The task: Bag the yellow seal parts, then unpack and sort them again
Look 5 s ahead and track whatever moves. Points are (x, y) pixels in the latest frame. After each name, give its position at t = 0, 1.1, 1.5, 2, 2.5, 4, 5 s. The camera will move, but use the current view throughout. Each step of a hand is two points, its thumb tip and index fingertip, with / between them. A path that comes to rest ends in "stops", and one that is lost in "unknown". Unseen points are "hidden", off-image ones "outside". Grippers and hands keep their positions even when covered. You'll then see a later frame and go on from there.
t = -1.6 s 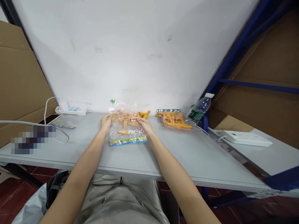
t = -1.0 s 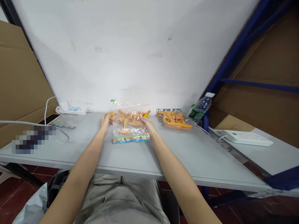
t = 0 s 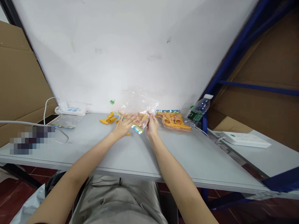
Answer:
clear plastic bag with colorful header: (137, 111) (72, 118) (70, 116) (71, 116) hidden (71, 118) (71, 118)
clear plastic bag with colorful header: (172, 120) (172, 120) (172, 120) (172, 120) (172, 120) (169, 120) (127, 118)
left hand: (127, 125)/(137, 118) (76, 120)/(73, 119) (81, 125)/(84, 122) (85, 123)/(85, 119) unknown
right hand: (152, 111)/(146, 113) (132, 126)/(132, 129) (132, 126)/(132, 129) (130, 127)/(129, 128) (122, 132)/(122, 130) (157, 117)/(152, 119) (141, 111)/(140, 114)

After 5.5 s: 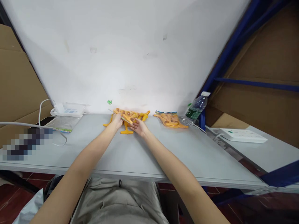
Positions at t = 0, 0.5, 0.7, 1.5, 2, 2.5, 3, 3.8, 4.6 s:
clear plastic bag with colorful header: (126, 116) (125, 111) (127, 107) (130, 112) (122, 125) (125, 118) (127, 114) (69, 118) (66, 119)
left hand: (122, 111)/(122, 109) (117, 107)/(120, 108) (117, 98)/(119, 100) (113, 109)/(116, 110) (113, 114)/(113, 118) (109, 115)/(104, 109) (125, 124)/(133, 117) (66, 121)/(71, 121) (80, 123)/(77, 118)
right hand: (135, 118)/(134, 119) (136, 109)/(137, 109) (137, 98)/(137, 99) (139, 107)/(137, 108) (131, 120)/(129, 120) (133, 118)/(133, 118) (139, 114)/(138, 114) (135, 117)/(134, 118) (134, 118)/(133, 119)

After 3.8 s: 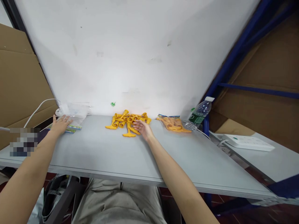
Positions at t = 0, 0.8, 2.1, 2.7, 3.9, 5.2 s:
clear plastic bag with colorful header: (173, 124) (173, 124) (170, 125) (165, 126) (127, 116) (127, 113)
left hand: (70, 121)/(75, 121) (84, 123)/(81, 119) (121, 120)/(124, 115) (146, 122)/(158, 123) (124, 117)/(122, 113) (122, 108)/(125, 113)
right hand: (138, 120)/(137, 121) (138, 121)/(136, 121) (168, 122)/(161, 122) (176, 118)/(170, 118) (126, 124)/(125, 118) (132, 112)/(130, 115)

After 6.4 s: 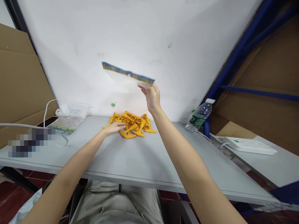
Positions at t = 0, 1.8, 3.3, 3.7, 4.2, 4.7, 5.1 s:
clear plastic bag with colorful header: (128, 78) (134, 120) (69, 116) stops
left hand: (126, 125)/(126, 125) (126, 127)/(123, 114) unknown
right hand: (146, 83)/(144, 86) (146, 117)/(144, 115) (140, 121)/(138, 120) stops

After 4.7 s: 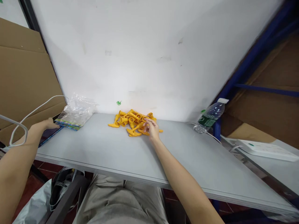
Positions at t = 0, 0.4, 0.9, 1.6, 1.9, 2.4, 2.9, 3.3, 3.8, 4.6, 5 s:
left hand: (59, 125)/(52, 121) (93, 116)/(95, 115) (117, 125)/(115, 123) (130, 123)/(133, 121) (124, 122)/(128, 115) (123, 121)/(126, 113) (129, 122)/(131, 116) (131, 123)/(132, 117) (130, 122)/(131, 116) stops
right hand: (146, 120)/(144, 119) (145, 120)/(143, 120) (142, 121)/(141, 121) (145, 116)/(141, 121) (135, 124)/(137, 127) (137, 123)/(138, 120) stops

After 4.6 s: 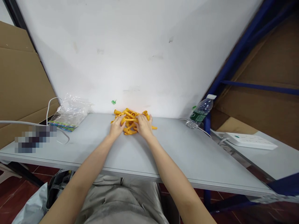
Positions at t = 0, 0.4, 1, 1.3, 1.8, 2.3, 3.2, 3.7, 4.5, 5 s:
small yellow T-shaped seal part: hidden hidden hidden hidden hidden (108, 113) (96, 115) (92, 115) stops
left hand: (124, 121)/(126, 115) (123, 121)/(125, 116) (122, 121)/(124, 116) (122, 120)/(124, 116) (121, 120)/(123, 116) (104, 116)/(109, 113) (96, 124)/(95, 120) (93, 122)/(92, 118) (109, 117)/(111, 115) (112, 120)/(114, 117)
right hand: (136, 121)/(134, 119) (135, 121)/(133, 118) (135, 122)/(132, 119) (134, 122)/(132, 120) (135, 122)/(132, 120) (138, 121)/(136, 118) (137, 122)/(134, 119) (136, 122)/(134, 119) (152, 113)/(153, 112) (157, 116)/(160, 115)

